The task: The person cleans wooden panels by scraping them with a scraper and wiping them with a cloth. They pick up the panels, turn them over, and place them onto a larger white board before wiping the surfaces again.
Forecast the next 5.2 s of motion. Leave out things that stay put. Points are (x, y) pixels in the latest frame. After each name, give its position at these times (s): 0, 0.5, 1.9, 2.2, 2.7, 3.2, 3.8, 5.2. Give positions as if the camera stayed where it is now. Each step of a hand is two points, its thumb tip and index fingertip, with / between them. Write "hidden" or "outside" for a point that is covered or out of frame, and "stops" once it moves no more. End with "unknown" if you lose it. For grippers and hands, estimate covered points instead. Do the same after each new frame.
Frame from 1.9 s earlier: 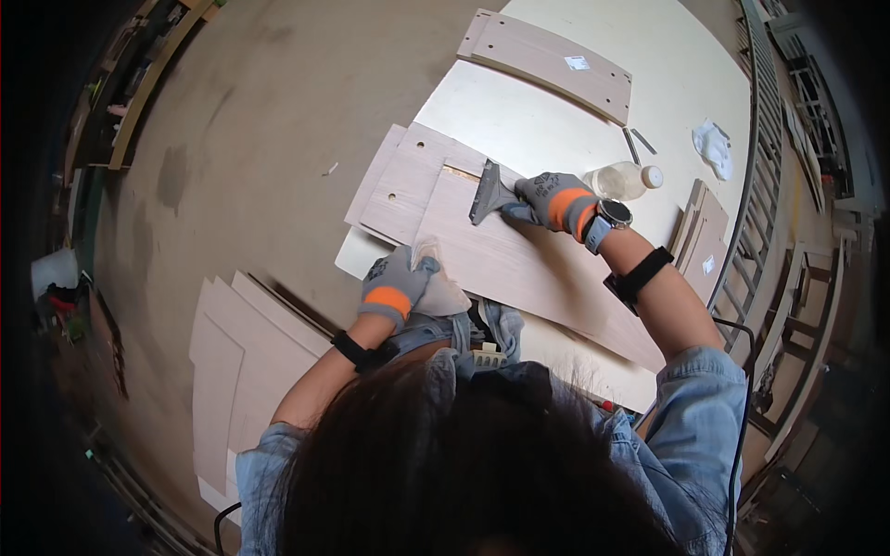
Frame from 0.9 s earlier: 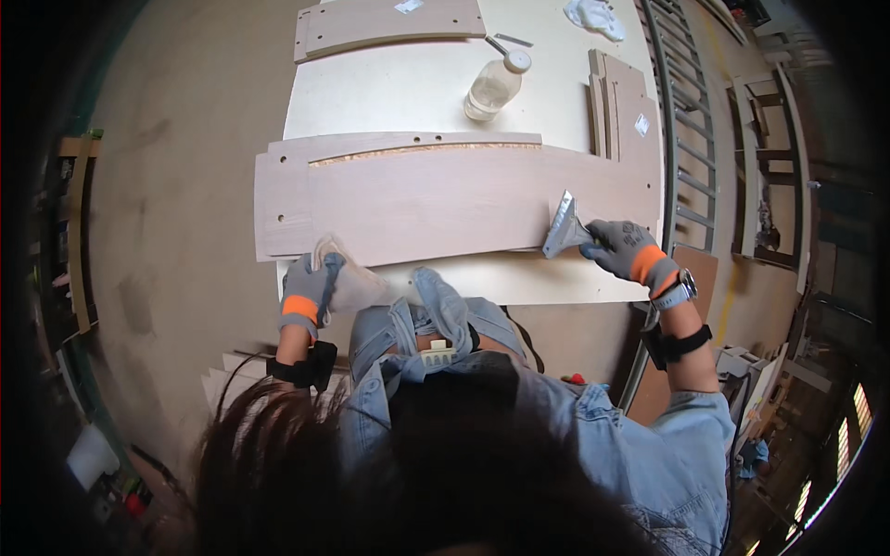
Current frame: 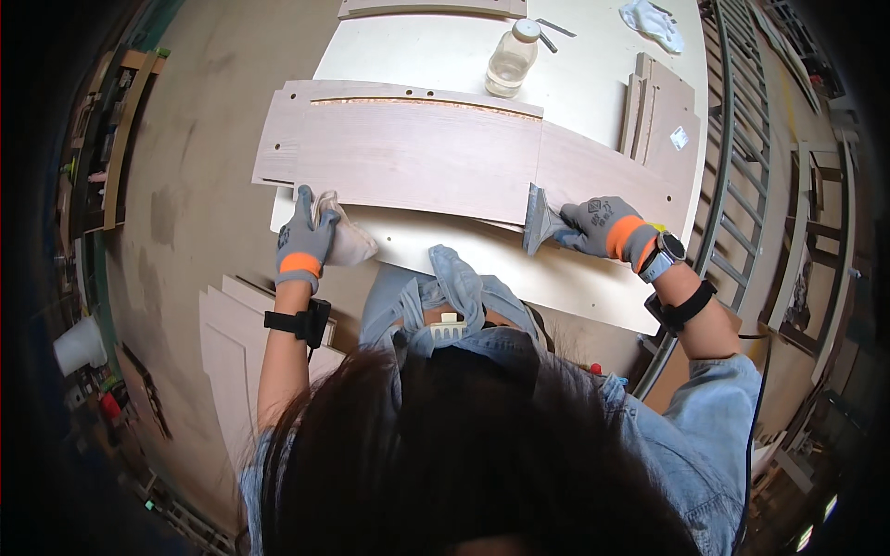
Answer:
metal scraper with yellow handle: (563, 225) (527, 217) (355, 192) (353, 191) (350, 234) (344, 232) (470, 153) (458, 140)
stained beige cloth: (348, 238) (344, 239) (324, 257) (315, 255) (328, 244) (318, 255) (249, 151) (324, 254)
short wooden panel with a groove: (417, 150) (417, 150) (393, 136) (386, 145) (386, 145) (397, 146) (399, 150) (400, 169)
left hand: (331, 213)/(303, 189) (330, 215)/(303, 188) (322, 244)/(325, 196) (315, 242)/(322, 195) (323, 237)/(335, 204) (318, 235)/(339, 207) (241, 166)/(240, 131) (325, 281)/(321, 251)
right hand: (565, 237)/(574, 224) (525, 226)/(535, 213) (344, 202)/(369, 191) (339, 204)/(366, 192) (331, 239)/(362, 246) (327, 231)/(354, 239) (461, 142)/(460, 154) (438, 139)/(449, 152)

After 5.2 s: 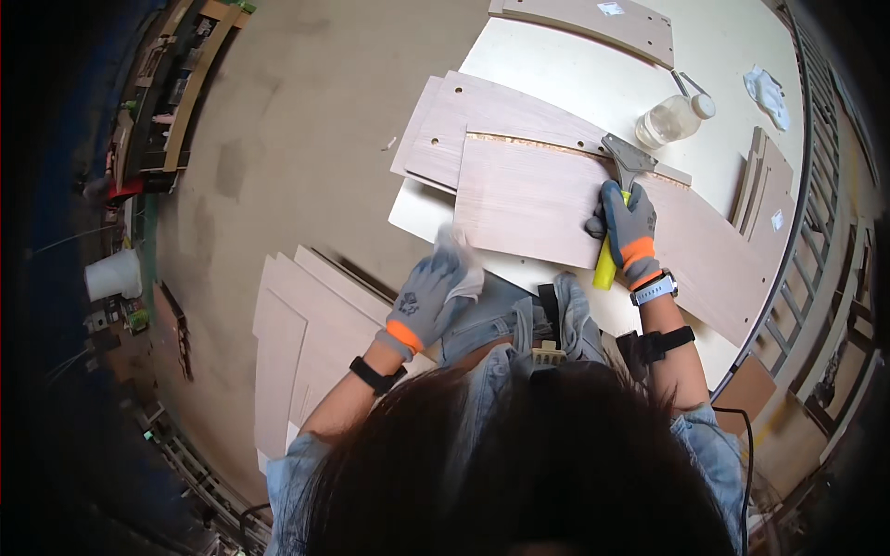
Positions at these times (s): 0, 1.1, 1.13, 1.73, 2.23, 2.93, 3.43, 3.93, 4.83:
metal scraper with yellow handle: (623, 190) (527, 256) (520, 255) (488, 253) (492, 218) (529, 173) (659, 321) (665, 305) (372, 424)
stained beige cloth: (460, 265) (420, 256) (420, 255) (428, 251) (429, 251) (450, 249) (435, 273) (488, 332) (411, 529)
short wooden panel with a groove: (563, 202) (574, 186) (574, 186) (571, 188) (572, 186) (590, 189) (574, 211) (594, 209) (327, 465)
left hand: (458, 294)/(457, 261) (445, 228)/(451, 208) (444, 227)/(452, 206) (456, 225)/(470, 212) (455, 225)/(469, 217) (469, 218)/(479, 215) (458, 251)/(467, 249) (499, 316)/(501, 294) (383, 526)/(377, 511)
right hand: (606, 184)/(609, 197) (512, 258)/(535, 261) (506, 257)/(530, 259) (476, 250)/(497, 266) (480, 213)/(500, 234) (511, 169)/(528, 185) (652, 303)/(651, 310) (671, 280)/(650, 271) (354, 420)/(355, 419)

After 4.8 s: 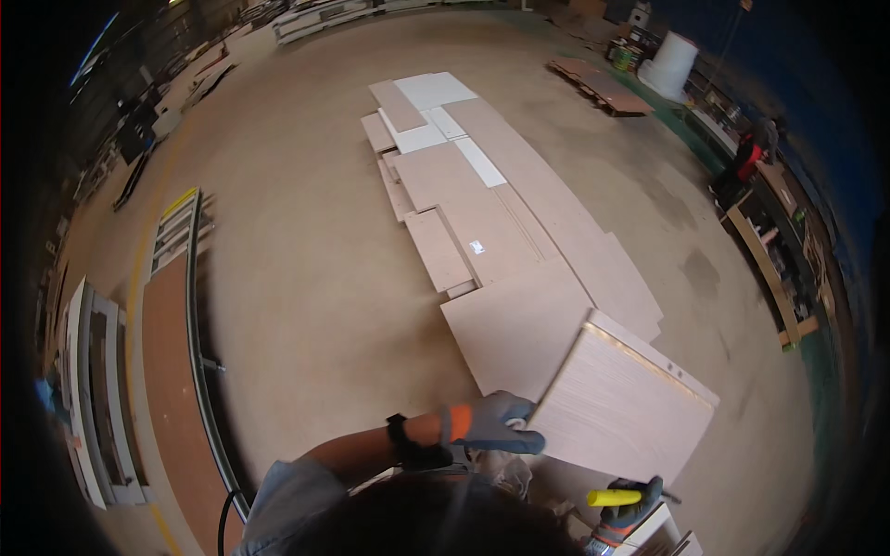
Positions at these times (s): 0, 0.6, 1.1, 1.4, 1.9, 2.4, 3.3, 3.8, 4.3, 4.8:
metal scraper with yellow handle: (637, 496) (519, 322) (448, 248) (451, 225) (437, 157) (411, 140) (464, 162) (463, 169) (463, 173) (454, 152)
stained beige cloth: (503, 470) (342, 384) (267, 272) (272, 201) (304, 122) (345, 90) hidden hidden hidden hidden
short wooden panel with a groove: (623, 403) (406, 284) (341, 215) (353, 186) (375, 126) (396, 111) (456, 147) (452, 155) (454, 158) (451, 138)
left hand: (540, 445)/(546, 429) (350, 356)/(355, 355) (275, 249)/(280, 250) (283, 185)/(288, 188) (316, 111)/(321, 119) (361, 85)/(361, 91) (329, 190)/(328, 195) (331, 200)/(330, 202) (325, 211)/(326, 212) (351, 178)/(352, 182)
right hand: (651, 488)/(646, 483) (519, 306)/(512, 307) (448, 232)/(441, 233) (446, 217)/(446, 220) (433, 151)/(430, 157) (410, 135)/(412, 142) (463, 157)/(464, 160) (460, 163)/(460, 170) (463, 167)/(462, 174) (455, 147)/(456, 151)

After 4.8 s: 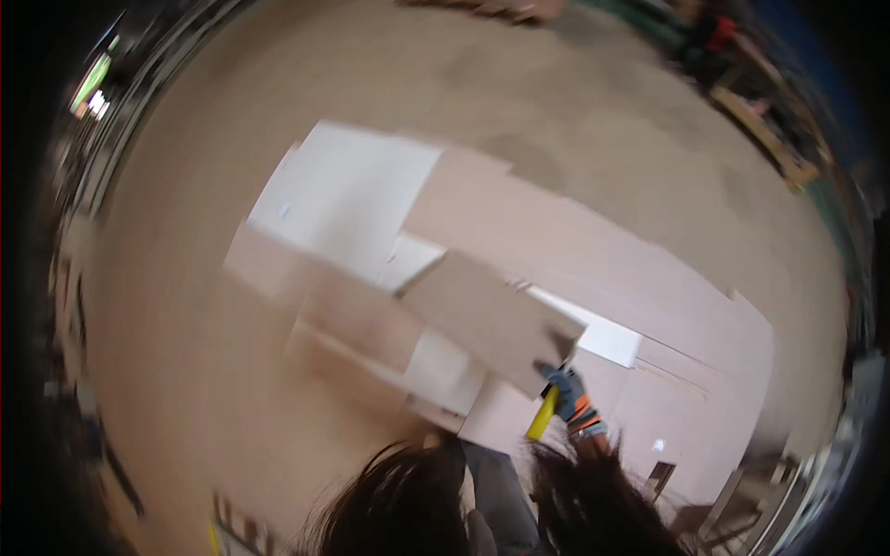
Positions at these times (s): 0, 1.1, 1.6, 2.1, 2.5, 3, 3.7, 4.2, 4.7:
metal scraper with yellow handle: (556, 385) outside outside outside hidden hidden outside outside (767, 549)
stained beige cloth: hidden outside outside outside outside (759, 543) (792, 521) (798, 504) (804, 484)
short wooden panel with a groove: (489, 320) outside outside outside outside outside (771, 539) (778, 524) (783, 509)
left hand: (408, 489)/(406, 482) outside/(611, 555) outside outside outside (767, 538)/(762, 537) (794, 519)/(792, 517) (801, 502)/(798, 501) (806, 483)/(803, 482)
right hand: (549, 372)/(541, 365) outside outside outside unknown

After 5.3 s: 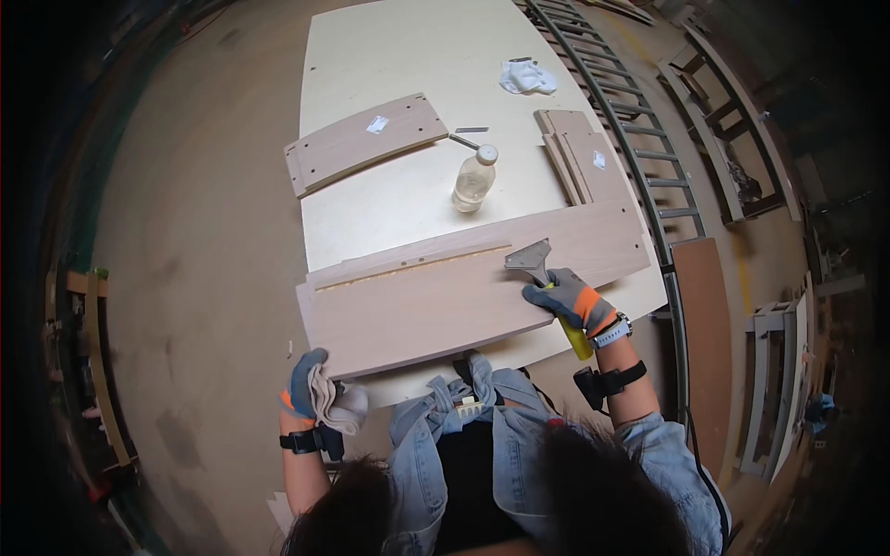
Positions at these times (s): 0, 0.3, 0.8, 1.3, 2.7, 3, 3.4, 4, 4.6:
metal scraper with yellow handle: (547, 286) (516, 256) (523, 286) (532, 290) (530, 302) stops
stained beige cloth: (338, 403) (315, 414) (252, 318) (287, 283) (306, 234) (296, 229) (302, 226) (310, 222) (302, 227)
short wooden panel with a groove: (424, 306) (377, 288) (304, 193) (357, 198) (386, 208) stops
left hand: (317, 366)/(323, 357) (277, 374)/(290, 371) (228, 277)/(229, 274) (281, 252)/(285, 246) (298, 197)/(313, 217) (287, 194)/(300, 210) (302, 194)/(302, 213) (292, 202)/(293, 217) (294, 202)/(299, 214)
right hand: (526, 289)/(538, 298) (494, 260)/(500, 267) (508, 281)/(505, 286) (515, 284)/(513, 289) (515, 287)/(512, 295) stops

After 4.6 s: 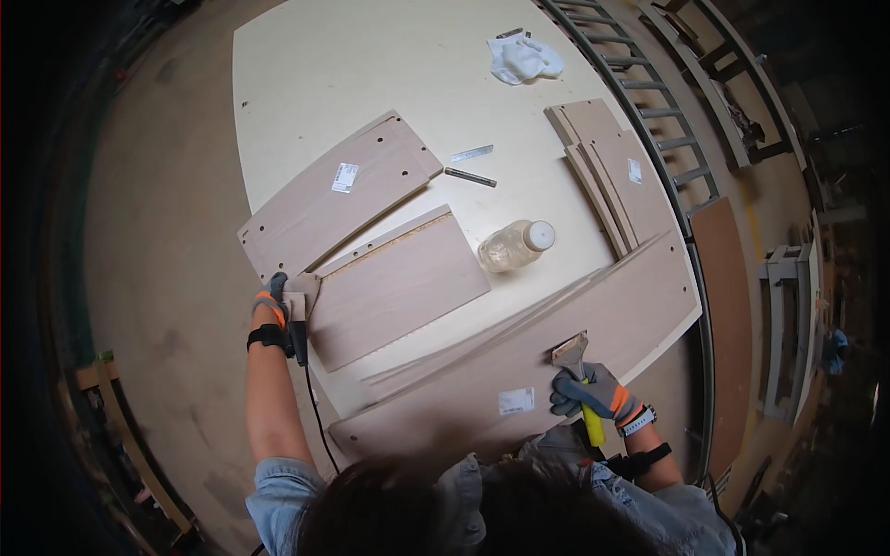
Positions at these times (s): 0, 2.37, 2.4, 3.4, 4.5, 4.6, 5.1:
metal scraper with yellow handle: (580, 378) (407, 342) stops
stained beige cloth: (302, 293) (464, 499) (471, 496) (602, 305) (734, 286) (747, 287) (603, 283)
left hand: (285, 268)/(295, 279) (451, 548)/(432, 494) (453, 537)/(445, 483) (511, 413)/(461, 391) (593, 340)/(565, 305) (632, 314)/(613, 276) (470, 402)/(419, 409)
right hand: (564, 383)/(560, 386) (515, 386)/(429, 450) (534, 391)/(441, 448) (570, 334)/(583, 303) (750, 280)/(735, 261) (761, 288)/(749, 264) (588, 333)/(593, 293)

